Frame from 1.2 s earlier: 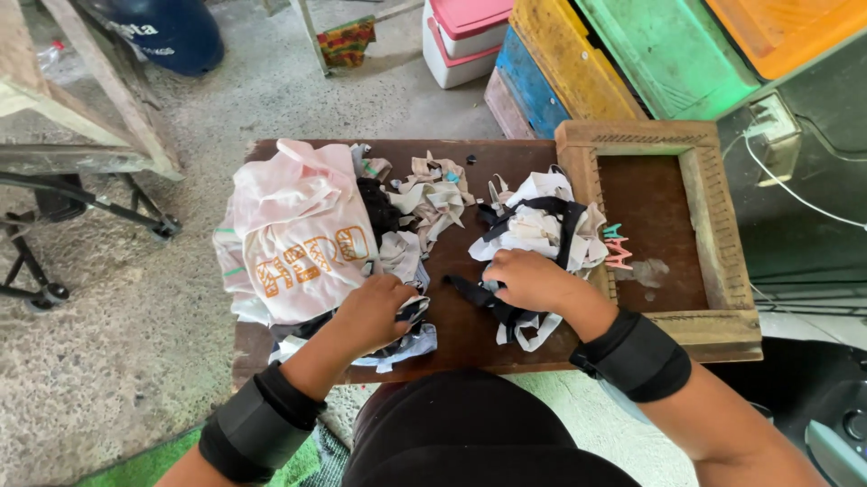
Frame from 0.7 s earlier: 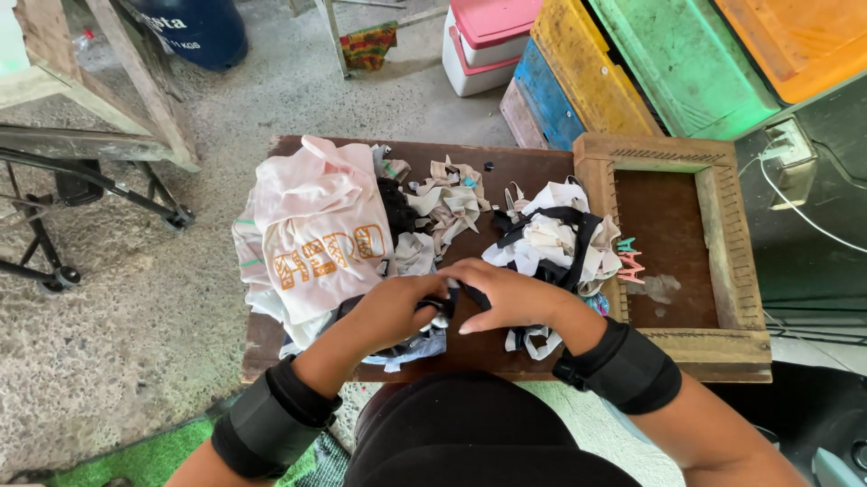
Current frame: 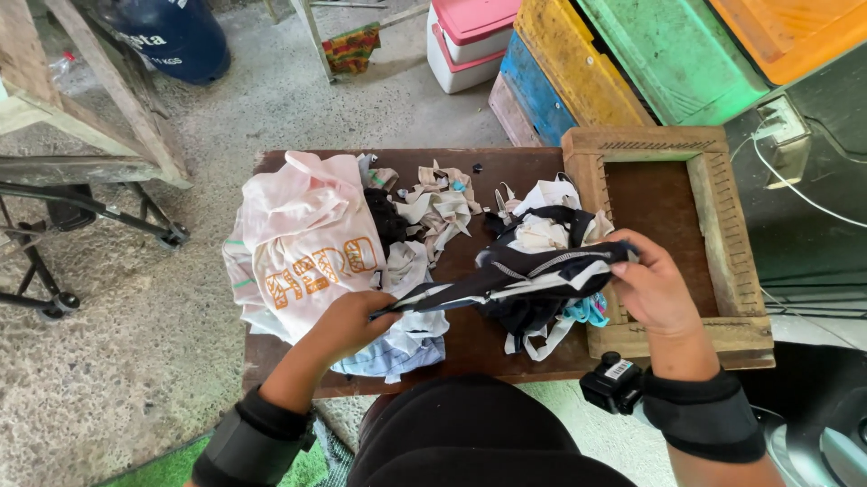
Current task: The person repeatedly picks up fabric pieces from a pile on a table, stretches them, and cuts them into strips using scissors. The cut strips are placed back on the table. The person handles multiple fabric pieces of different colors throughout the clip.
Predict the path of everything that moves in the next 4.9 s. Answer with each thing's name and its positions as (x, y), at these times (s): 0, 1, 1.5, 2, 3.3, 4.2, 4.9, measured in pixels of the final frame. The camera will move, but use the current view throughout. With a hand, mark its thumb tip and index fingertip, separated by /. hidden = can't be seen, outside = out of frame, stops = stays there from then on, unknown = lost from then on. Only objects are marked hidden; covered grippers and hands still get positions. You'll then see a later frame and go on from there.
navy and white striped fabric: (512, 280) (467, 290) (638, 220) (483, 283) (631, 217) (646, 253) (663, 234)
left hand: (396, 321)/(395, 309) (450, 292)/(459, 267) (433, 321)/(434, 307) (479, 301)/(468, 293) (401, 316)/(399, 313) (375, 299)/(381, 295) (373, 312)/(378, 303)
right hand: (612, 266)/(603, 245) (474, 301)/(460, 269) (751, 173)/(760, 155) (478, 307)/(463, 254) (684, 195)/(676, 177) (673, 248)/(668, 217) (744, 219)/(732, 195)

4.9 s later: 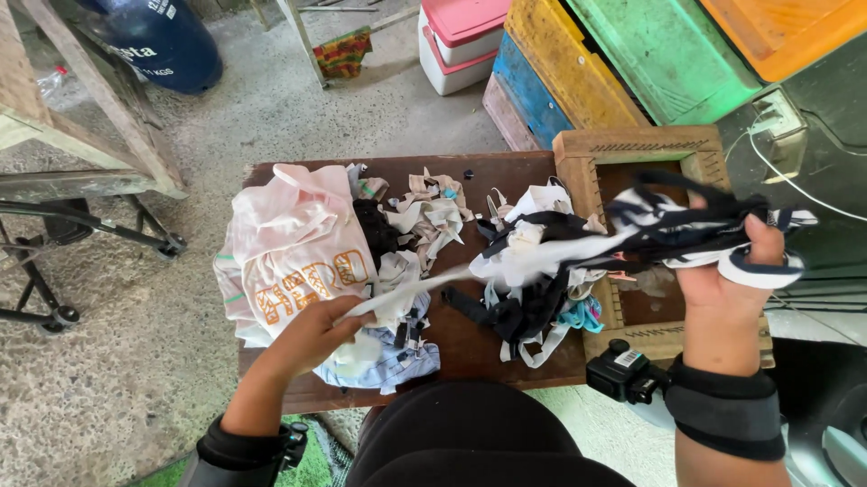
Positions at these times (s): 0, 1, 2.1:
navy and white striped fabric: (657, 237) (496, 260) (609, 256)
left hand: (371, 321)/(375, 311) (481, 236)/(481, 247) (443, 295)/(449, 305)
right hand: (738, 220)/(725, 195) (494, 251)/(492, 227) (628, 243)/(617, 214)

